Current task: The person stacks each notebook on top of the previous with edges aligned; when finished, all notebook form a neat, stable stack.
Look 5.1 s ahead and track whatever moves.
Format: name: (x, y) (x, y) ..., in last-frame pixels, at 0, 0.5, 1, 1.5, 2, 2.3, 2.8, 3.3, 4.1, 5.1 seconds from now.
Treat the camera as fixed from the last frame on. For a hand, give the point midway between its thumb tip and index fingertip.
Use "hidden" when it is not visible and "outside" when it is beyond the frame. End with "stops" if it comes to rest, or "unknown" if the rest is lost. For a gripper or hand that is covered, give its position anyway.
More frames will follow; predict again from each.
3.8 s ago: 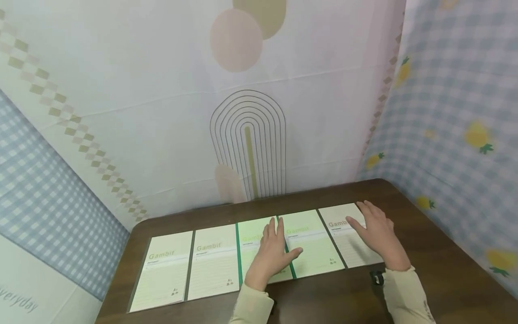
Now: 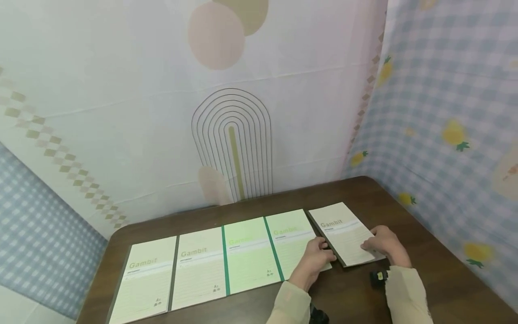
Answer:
beige notebook with gray spine: (346, 233) (347, 232) (350, 233) (352, 228) (348, 228) (343, 226) (332, 224) (326, 222) (317, 223) (304, 228)
left hand: (332, 246) (343, 247) (344, 249) (342, 246) (338, 246) (333, 244) (320, 242) (310, 240) (299, 240) (284, 246)

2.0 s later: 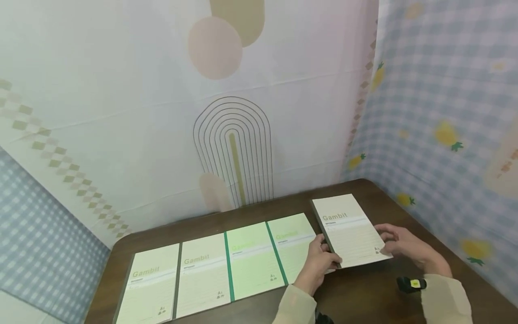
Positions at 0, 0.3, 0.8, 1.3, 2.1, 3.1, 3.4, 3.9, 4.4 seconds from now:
beige notebook with gray spine: (350, 229) (344, 228) (334, 226) (328, 224) (319, 225) (306, 230) (301, 230) (295, 231) (284, 232)
left hand: (340, 247) (335, 246) (322, 244) (313, 243) (302, 243) (288, 249) (282, 250) (275, 249) (264, 252)
right hand: (378, 238) (373, 236) (363, 236) (357, 235) (350, 234) (336, 240) (331, 240) (325, 241) (314, 241)

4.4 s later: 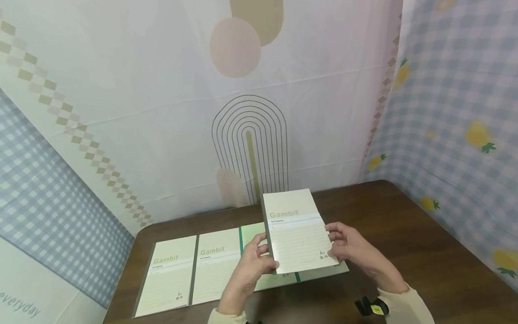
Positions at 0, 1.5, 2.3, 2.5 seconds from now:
beige notebook with gray spine: (297, 229) (271, 235) (264, 239) (264, 240)
left hand: (276, 248) (251, 253) (245, 256) (246, 258)
right hand: (328, 240) (298, 243) (292, 248) (291, 250)

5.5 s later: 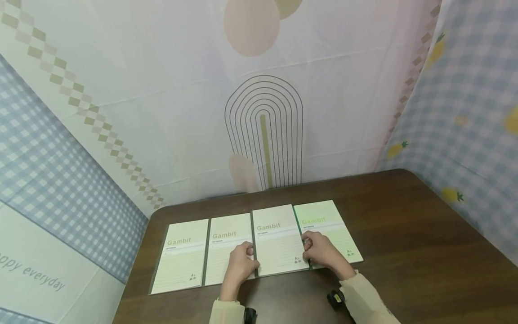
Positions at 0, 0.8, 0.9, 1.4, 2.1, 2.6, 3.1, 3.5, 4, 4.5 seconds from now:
left hand: (257, 255) (257, 255) (257, 254) (256, 247) (259, 237) (273, 236) (288, 234) (302, 234) (317, 240) (321, 243)
right hand: (304, 249) (305, 249) (305, 249) (307, 244) (321, 234) (330, 230) (337, 228) (344, 228) (349, 231) (351, 232)

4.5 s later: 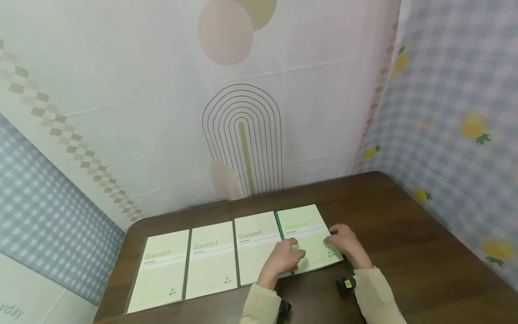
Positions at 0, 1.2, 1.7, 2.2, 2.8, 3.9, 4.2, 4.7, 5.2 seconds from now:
light green notebook with green spine: (308, 238) (313, 227) (310, 228) (309, 225) (303, 222) (287, 221) (284, 222) (278, 225) (272, 229)
left hand: (302, 247) (294, 243) (290, 239) (288, 235) (282, 235) (266, 235) (263, 236) (256, 240) (251, 243)
right hand: (331, 235) (337, 228) (335, 231) (333, 230) (328, 225) (313, 225) (310, 225) (304, 229) (299, 233)

